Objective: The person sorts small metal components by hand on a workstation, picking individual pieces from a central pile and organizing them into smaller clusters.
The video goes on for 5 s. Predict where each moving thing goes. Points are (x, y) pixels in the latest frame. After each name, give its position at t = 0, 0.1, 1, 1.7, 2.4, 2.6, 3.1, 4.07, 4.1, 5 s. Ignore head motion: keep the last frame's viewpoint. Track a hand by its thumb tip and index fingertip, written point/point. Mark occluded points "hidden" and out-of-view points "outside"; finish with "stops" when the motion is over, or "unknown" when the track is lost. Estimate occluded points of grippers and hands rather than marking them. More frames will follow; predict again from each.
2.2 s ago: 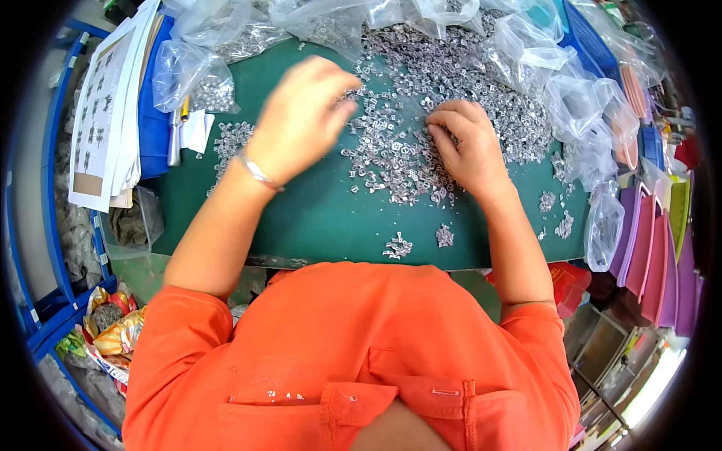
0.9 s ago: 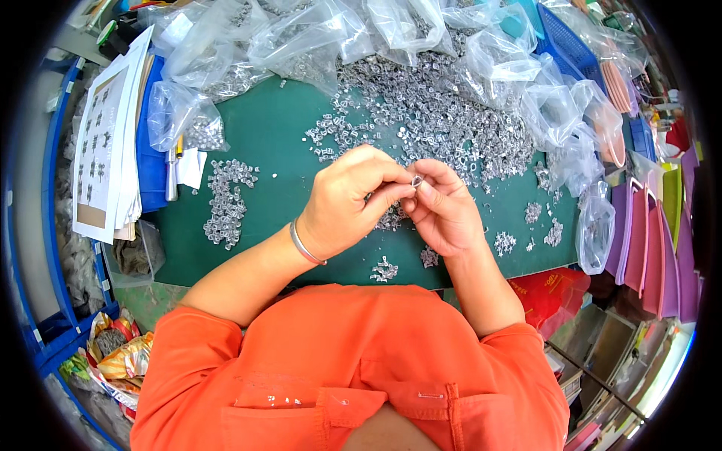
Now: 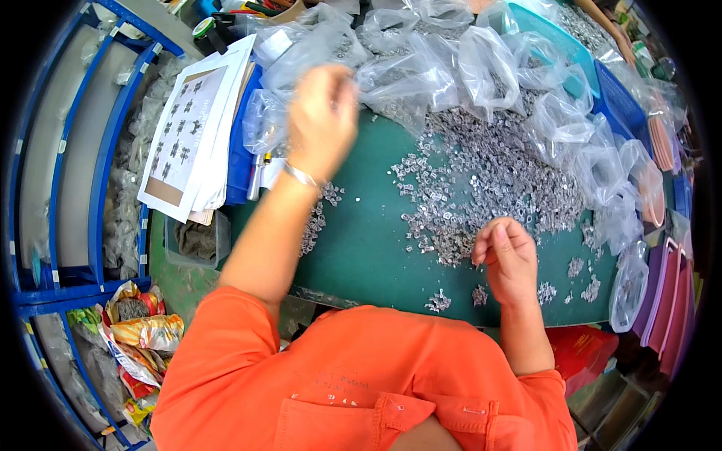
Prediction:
left hand: (350, 87)/(344, 79) (300, 68)/(299, 62) (437, 209)/(441, 205) (446, 236)/(452, 229) (439, 213)/(456, 196) (441, 213)/(450, 196) (461, 254)/(466, 230) (453, 246)/(456, 247) (452, 247)/(456, 248) (423, 249)/(437, 231)
right hand: (496, 225)/(484, 236) (512, 224)/(503, 234) (494, 207)/(498, 199) (584, 158)/(582, 151) (509, 240)/(503, 227) (513, 229)/(514, 221) (491, 241)/(503, 227) (567, 193)/(571, 191) (588, 179)/(592, 178) (511, 204)/(508, 198)

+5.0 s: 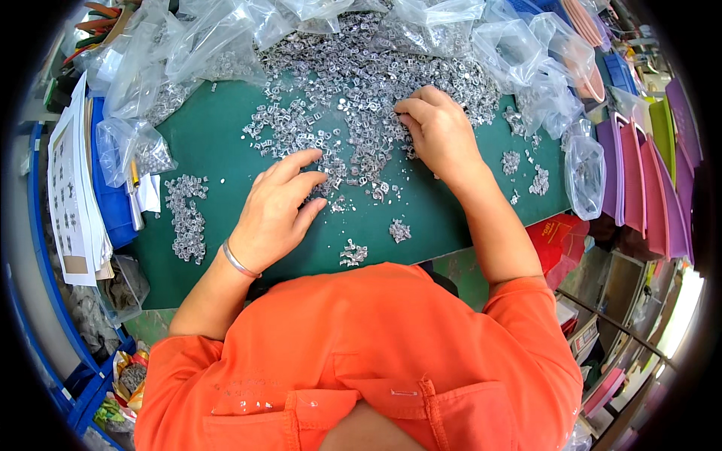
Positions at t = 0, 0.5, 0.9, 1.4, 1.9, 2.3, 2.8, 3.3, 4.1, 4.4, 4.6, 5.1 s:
small silver metal piece: hidden hidden hidden hidden hidden hidden hidden hidden (378, 156) (312, 165) (277, 181) (269, 175)
left hand: (316, 204)/(322, 179) (321, 189)/(326, 178) (340, 191)/(346, 170) (323, 172)/(318, 164) (142, 84)/(140, 80) (226, 93)/(228, 85) (317, 155)/(316, 151) (325, 167)/(325, 160) (367, 173)/(364, 154) (308, 170)/(313, 159) (266, 180)/(275, 173) (258, 178)/(266, 164)
right hand: (407, 118)/(401, 113) (414, 122)/(415, 116) (390, 149)/(392, 133) (364, 170)/(346, 178) (418, 161)/(409, 154) (401, 184)/(397, 169) (424, 119)/(425, 117) (400, 124)/(405, 123) (393, 153)/(383, 150) (353, 151)/(343, 142) (329, 132)/(324, 127) (322, 129)/(304, 126)

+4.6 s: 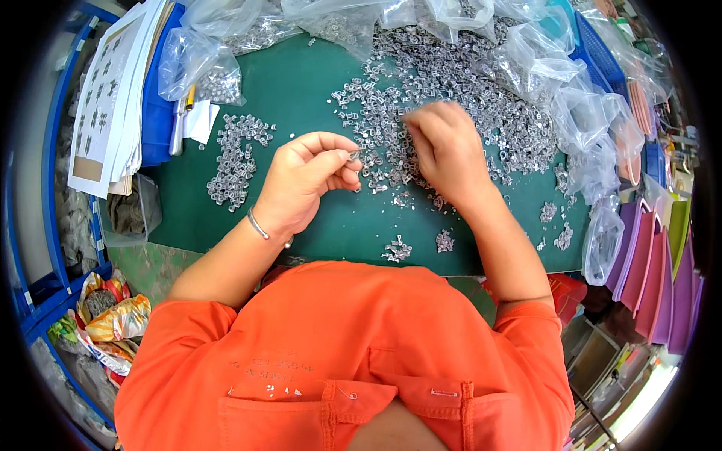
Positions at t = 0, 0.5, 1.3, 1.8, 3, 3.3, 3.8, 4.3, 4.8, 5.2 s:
small square metal buckle: hidden hidden hidden hidden (416, 134) (404, 142) (389, 141) (391, 151) (391, 168) (386, 168)
small square metal buckle: hidden hidden hidden hidden hidden hidden (438, 110) (422, 137) (433, 161) (452, 160)
left hand: (343, 151)/(353, 147) (333, 146)/(343, 136) (315, 115)/(323, 103) (233, 16)/(240, 8) (420, 144)/(420, 129) (395, 147)/(398, 131) (382, 140)/(386, 128) (382, 147)/(391, 140) (383, 163)/(396, 152) (379, 166)/(395, 151)
right hand: (413, 128)/(410, 122) (407, 123)/(393, 114) (413, 140)/(407, 128) (459, 176)/(458, 165) (424, 131)/(418, 124) (421, 139)/(428, 113) (444, 127)/(448, 110) (427, 135)/(431, 118) (438, 161)/(434, 141) (458, 165)/(448, 148)

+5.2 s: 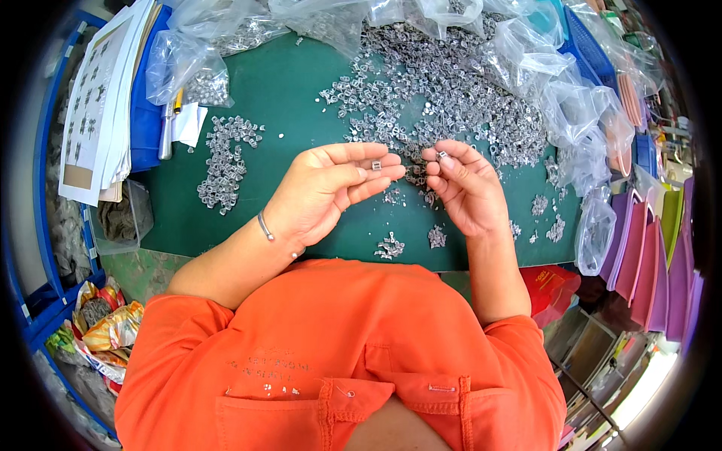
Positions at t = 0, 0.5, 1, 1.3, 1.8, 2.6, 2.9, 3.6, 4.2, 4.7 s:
small square metal buckle: (376, 166) (379, 185) (360, 166) (347, 162) (326, 158) (349, 164) hidden hidden hidden hidden
small square metal buckle: (442, 156) (419, 171) hidden hidden hidden hidden hidden hidden hidden hidden
small square metal buckle: hidden hidden hidden hidden hidden (399, 109) (376, 148) hidden hidden hidden
left hand: (369, 163)/(384, 148) (375, 180)/(388, 168) (347, 162)/(361, 155) (334, 164)/(347, 156) (316, 156)/(331, 147) (334, 161)/(352, 151) (346, 166)/(358, 161) (323, 160)/(335, 150) (290, 140)/(302, 130) (305, 145)/(316, 134)
right hand: (448, 161)/(438, 144) (420, 182)/(436, 146) (393, 141)/(387, 130) (376, 104)/(376, 102) (382, 91)/(380, 87) (401, 107)/(388, 98) (376, 147)/(367, 141) (370, 109)/(365, 102) (350, 163)/(348, 155) (360, 167)/(357, 160)

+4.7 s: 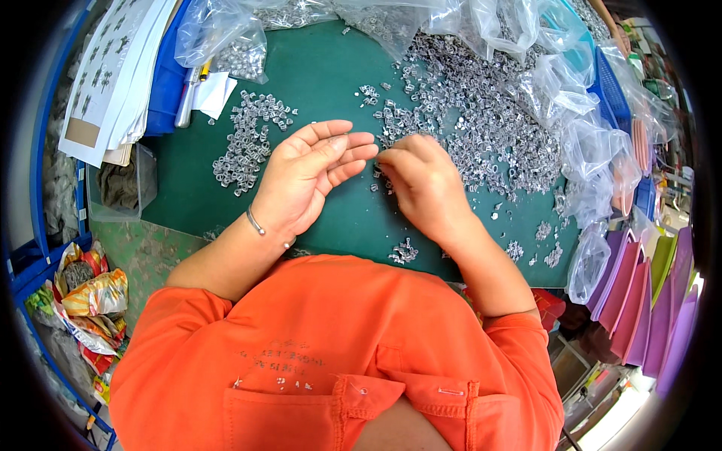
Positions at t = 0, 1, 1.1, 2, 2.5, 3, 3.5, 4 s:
small square metal buckle: hidden hidden (384, 198) (390, 191) (392, 190) (386, 187) (381, 183) (375, 180)
small square metal buckle: hidden hidden hidden (421, 182) (397, 188) hidden hidden hidden
left hand: (340, 137)/(350, 128) (374, 189)/(386, 182) (372, 195)/(382, 188) (376, 184)/(388, 180) (381, 183)/(388, 181) (375, 181)/(381, 178) (372, 182)/(384, 178) (381, 183)/(391, 169)
right hand: (388, 168)/(387, 162) (393, 195)/(397, 195) (399, 195)/(403, 193) (435, 176)/(420, 179) (398, 200)/(402, 191) (451, 185)/(453, 180) (479, 197)/(489, 198) (491, 205)/(508, 208)

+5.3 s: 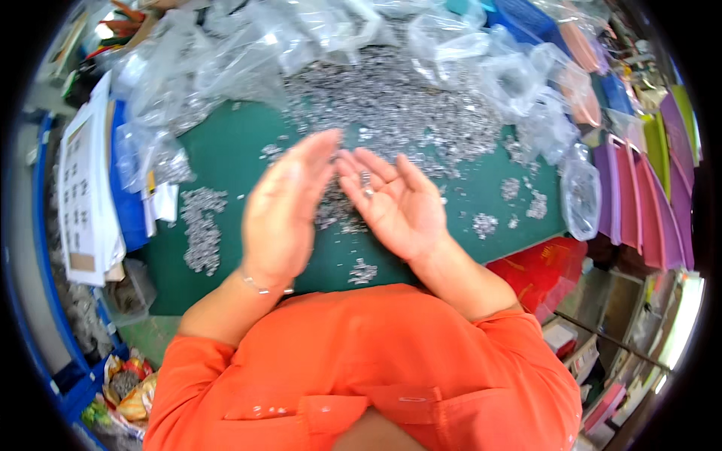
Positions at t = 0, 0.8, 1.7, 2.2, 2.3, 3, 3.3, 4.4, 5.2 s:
small shiny metal clasp: hidden hidden (349, 198) (346, 201) (348, 205) (343, 208) (343, 207) (309, 208) (321, 209)
small shiny metal clasp: hidden hidden hidden hidden (402, 162) (346, 205) hidden hidden hidden
left hand: (289, 161)/(319, 136) (286, 216)/(292, 196) (343, 204)/(342, 193) (338, 207)/(340, 190) (338, 211)/(342, 198) (337, 213)/(342, 196) (335, 213)/(338, 195) (305, 214)/(298, 189) (312, 217)/(311, 198)
right hand: (395, 152)/(356, 151) (448, 130)/(444, 122) (395, 193)/(397, 186) (433, 156)/(432, 144) (409, 170)/(409, 155) (353, 212)/(361, 203) (352, 210)/(361, 203) (343, 219)/(335, 208) (343, 205)/(336, 195)

